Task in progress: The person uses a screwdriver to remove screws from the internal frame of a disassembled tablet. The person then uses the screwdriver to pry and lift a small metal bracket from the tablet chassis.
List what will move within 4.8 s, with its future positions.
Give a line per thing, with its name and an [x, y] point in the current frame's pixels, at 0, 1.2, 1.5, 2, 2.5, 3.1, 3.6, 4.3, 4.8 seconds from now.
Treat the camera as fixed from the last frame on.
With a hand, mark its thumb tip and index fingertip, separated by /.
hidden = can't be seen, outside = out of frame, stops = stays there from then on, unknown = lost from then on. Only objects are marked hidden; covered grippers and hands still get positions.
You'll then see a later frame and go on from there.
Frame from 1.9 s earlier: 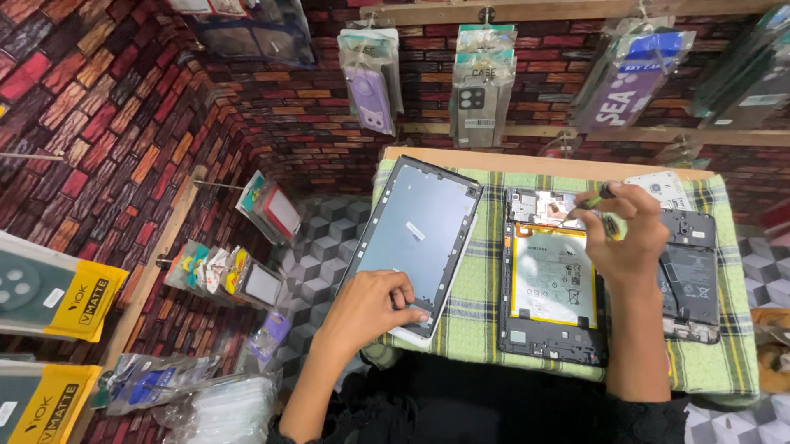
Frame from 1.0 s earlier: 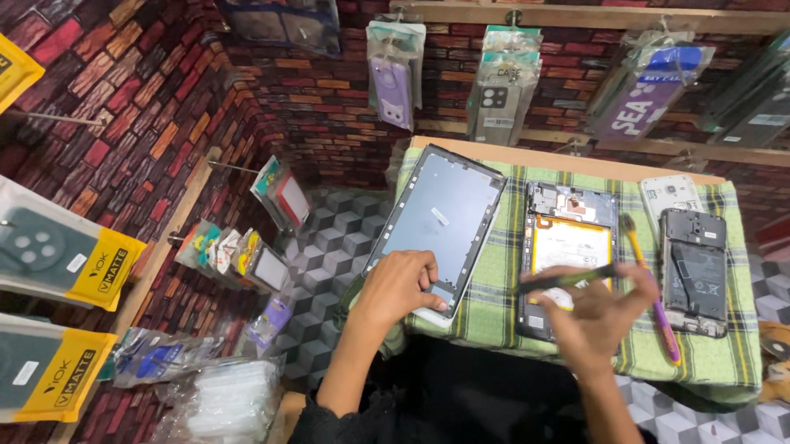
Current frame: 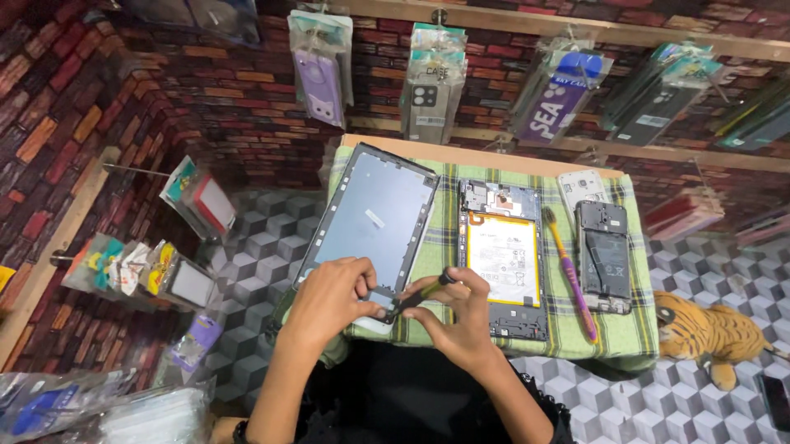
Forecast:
black and green precision screwdriver: [418, 295] [549, 275] [574, 245] [570, 230] [559, 232] [559, 235] [559, 237] [554, 236] [548, 237]
left hand: [380, 316]/[367, 288] [371, 306]/[373, 308] [416, 289]/[415, 280] [490, 218]/[483, 211] [496, 227]/[490, 212] [497, 223]/[495, 210] stops
right hand: [407, 308]/[446, 268] [527, 279]/[603, 265] [546, 247]/[626, 241] [553, 228]/[634, 235] [539, 230]/[615, 234] [538, 233]/[616, 238] [540, 234]/[617, 241] [534, 236]/[607, 237] [532, 238]/[606, 241]

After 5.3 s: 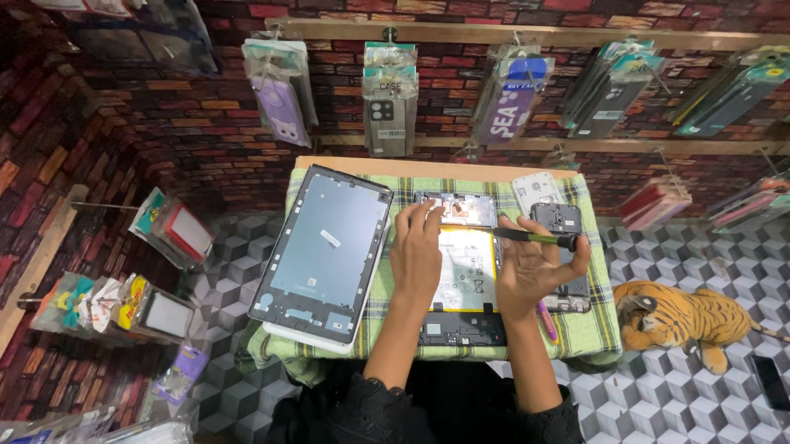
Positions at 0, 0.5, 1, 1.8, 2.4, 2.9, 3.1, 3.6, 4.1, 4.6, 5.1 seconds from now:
black and green precision screwdriver: [518, 236] [520, 235] [521, 234] [514, 236] [498, 227] [455, 202] [452, 204] [459, 206] [454, 209] [453, 209] [464, 204]
left hand: [424, 234]/[438, 212] [423, 241]/[433, 213] [432, 243]/[439, 214] [420, 241]/[422, 218] [412, 245]/[418, 217] [424, 252]/[423, 216] stops
right hand: [508, 240]/[576, 235] [508, 240]/[576, 237] [511, 240]/[578, 235] [506, 243]/[567, 233] [488, 236]/[546, 212] [451, 211]/[484, 179] [449, 212]/[479, 182] [453, 212]/[487, 185] [448, 217]/[479, 189] [447, 217]/[477, 192] [457, 212]/[494, 188]

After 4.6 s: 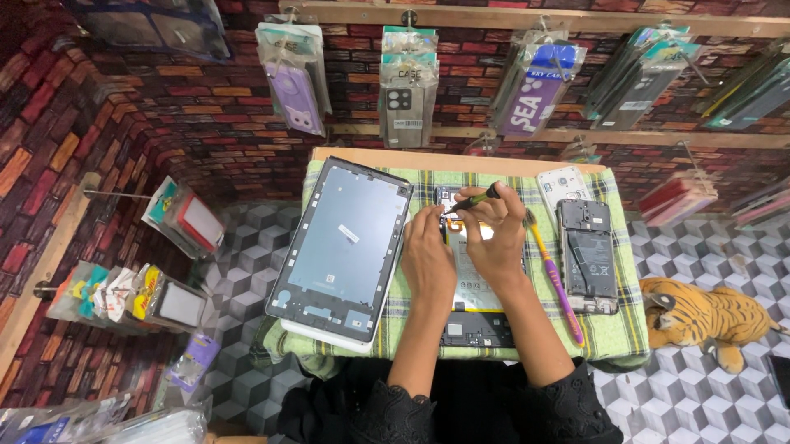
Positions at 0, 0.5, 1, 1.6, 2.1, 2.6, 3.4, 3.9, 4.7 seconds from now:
black and green precision screwdriver: [469, 202] [481, 197] [482, 195] [473, 183] [464, 183] [471, 181] [468, 184] [492, 181] [478, 188]
right hand: [462, 210]/[496, 185] [472, 205]/[513, 181] [475, 202]/[514, 176] [468, 188]/[499, 156] [464, 185]/[487, 151] [467, 185]/[497, 156] [455, 188]/[494, 155] [477, 189]/[527, 158] [466, 194]/[508, 169]

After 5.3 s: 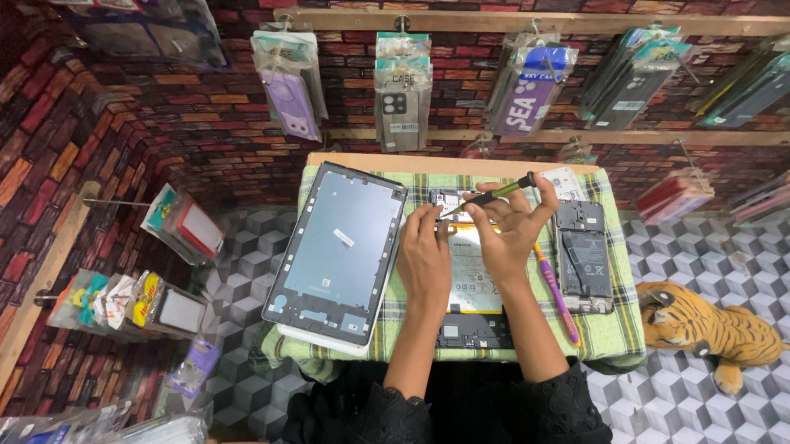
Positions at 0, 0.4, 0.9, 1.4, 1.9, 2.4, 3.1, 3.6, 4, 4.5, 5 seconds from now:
black and green precision screwdriver: [489, 197] [496, 198] [507, 197] [510, 196] [514, 199] [518, 201] [524, 201] [523, 202] [522, 203] [524, 203] [536, 179]
left hand: [444, 223]/[438, 211] [441, 223]/[442, 208] [452, 214]/[457, 209] [452, 217]/[459, 209] [457, 227]/[459, 209] [452, 227]/[459, 208] [460, 226]/[464, 210] [461, 225]/[462, 211] [459, 224]/[458, 212] [470, 231]/[451, 208] [466, 236]/[460, 213]
right hand: [472, 208]/[529, 176] [478, 208]/[542, 176] [485, 206]/[554, 176] [487, 206]/[558, 176] [493, 208]/[566, 176] [495, 209]/[570, 177] [500, 208]/[578, 181] [498, 212]/[574, 183] [497, 213]/[573, 183] [500, 209]/[575, 185] [517, 188]/[576, 157]

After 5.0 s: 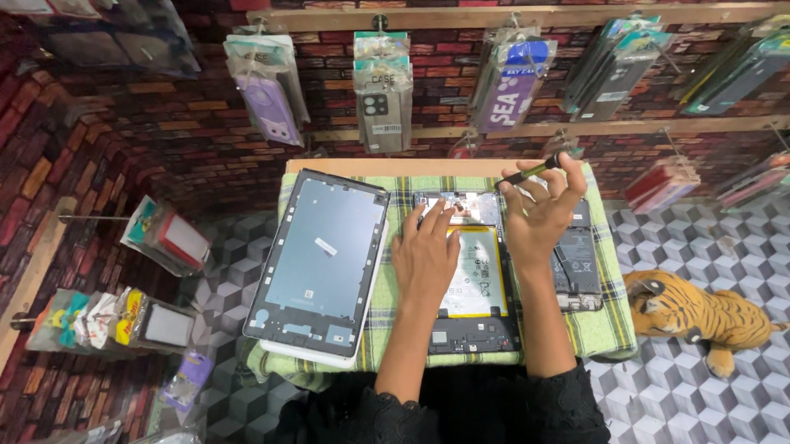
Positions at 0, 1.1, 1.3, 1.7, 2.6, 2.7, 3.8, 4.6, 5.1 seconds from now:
black and green precision screwdriver: [523, 175] [494, 183] [493, 182] [495, 182] [498, 178] [494, 181] [498, 183] [494, 181] [505, 183]
left hand: [456, 235]/[449, 212] [460, 236]/[450, 211] [461, 236]/[451, 211] [462, 236]/[450, 212] [462, 237]/[433, 193] [464, 235]/[435, 194] [464, 236]/[440, 198] [451, 229]/[434, 198] [426, 230]/[426, 204]
right hand: [504, 184]/[562, 152] [486, 189]/[521, 159] [485, 189]/[520, 157] [488, 188]/[520, 157] [491, 182]/[523, 154] [493, 181]/[519, 157] [486, 186]/[525, 163] [482, 186]/[521, 159] [489, 185]/[532, 160]

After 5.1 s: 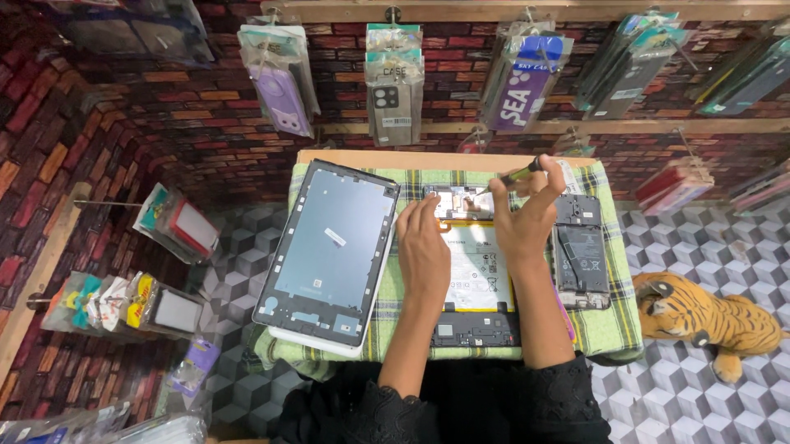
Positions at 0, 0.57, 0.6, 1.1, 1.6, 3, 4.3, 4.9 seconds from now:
black and green precision screwdriver: [513, 179] [502, 178] [502, 179] [529, 173] [391, 279] [536, 189] [534, 201] [534, 203]
left hand: [433, 224]/[434, 198] [430, 229]/[431, 199] [431, 228]/[430, 199] [441, 219]/[435, 195] [453, 222]/[438, 195] [472, 219]/[472, 202] [471, 217]/[470, 215] [458, 210]/[473, 208]
right hand: [498, 181]/[542, 156] [491, 185]/[536, 156] [491, 184]/[535, 156] [508, 178]/[568, 154] [387, 285]/[417, 259] [516, 197]/[590, 166] [512, 208]/[589, 181] [513, 208]/[592, 186]

